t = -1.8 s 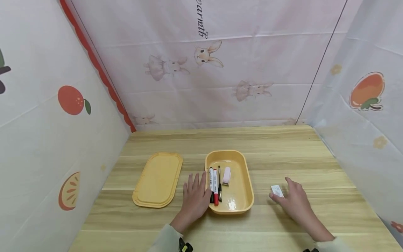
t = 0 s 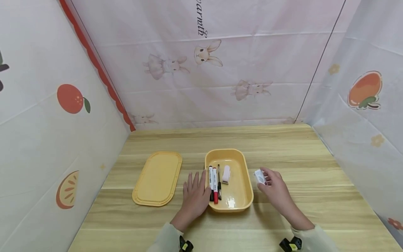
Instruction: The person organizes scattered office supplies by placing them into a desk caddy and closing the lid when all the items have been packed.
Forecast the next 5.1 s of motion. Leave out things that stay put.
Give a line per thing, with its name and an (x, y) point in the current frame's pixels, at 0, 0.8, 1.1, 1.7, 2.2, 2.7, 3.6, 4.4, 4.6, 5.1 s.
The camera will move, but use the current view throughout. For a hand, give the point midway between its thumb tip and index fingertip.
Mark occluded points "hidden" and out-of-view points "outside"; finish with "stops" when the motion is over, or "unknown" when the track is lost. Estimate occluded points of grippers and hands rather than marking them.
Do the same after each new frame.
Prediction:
small white rectangular box: (260, 176) (233, 177) (229, 182) (227, 187) (226, 187) (227, 189) (228, 192) stops
right hand: (257, 175) (228, 176) (225, 181) (225, 186) (221, 179) (217, 172) (191, 170) (172, 169) (173, 170) (175, 174)

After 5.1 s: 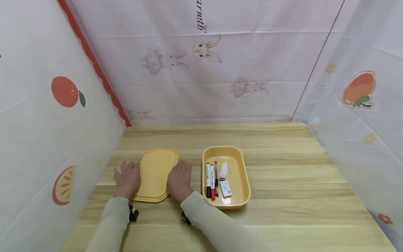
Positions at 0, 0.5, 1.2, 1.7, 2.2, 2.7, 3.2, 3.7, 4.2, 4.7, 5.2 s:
yellow plastic lid: (155, 174) (155, 175) (155, 174) (157, 172) (159, 169) (165, 162) (180, 155) (208, 157) (224, 164) stops
left hand: (137, 166) (136, 168) (135, 169) (136, 165) (138, 163) (142, 158) (156, 149) (184, 149) (199, 156) (214, 146) (243, 146)
right hand: (173, 170) (173, 172) (173, 172) (174, 170) (177, 165) (183, 156) (201, 149) (228, 152) (243, 158) stops

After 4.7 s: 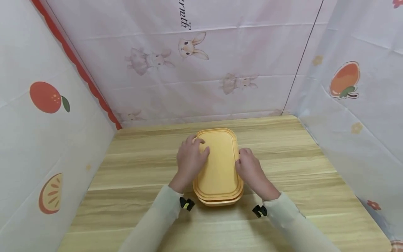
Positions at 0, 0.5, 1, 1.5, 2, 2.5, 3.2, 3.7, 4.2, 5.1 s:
yellow plastic lid: (217, 163) (215, 164) (213, 165) (211, 163) (210, 159) (208, 156) (200, 148) (210, 154) (213, 161) (217, 161)
left hand: (204, 145) (233, 143) (229, 143) (227, 141) (222, 137) (216, 131) (196, 121) (191, 131) (185, 142) (188, 141)
right hand: (235, 156) (234, 156) (232, 157) (230, 155) (223, 149) (227, 144) (237, 144) (236, 146) (235, 158) (239, 161)

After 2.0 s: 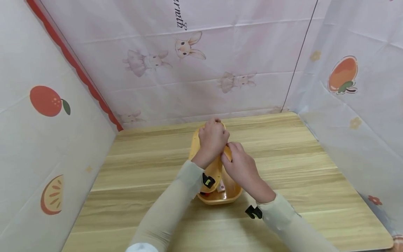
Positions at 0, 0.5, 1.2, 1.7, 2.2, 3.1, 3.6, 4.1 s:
yellow plastic lid: (208, 157) (206, 155) (197, 146) (208, 152) (211, 160) (215, 160) (215, 165) (216, 168)
left hand: (220, 135) (213, 129) (193, 120) (188, 130) (182, 141) (186, 141) (187, 147) (190, 153)
right hand: (221, 148) (224, 143) (235, 142) (234, 144) (233, 156) (237, 159) (232, 165) (234, 171)

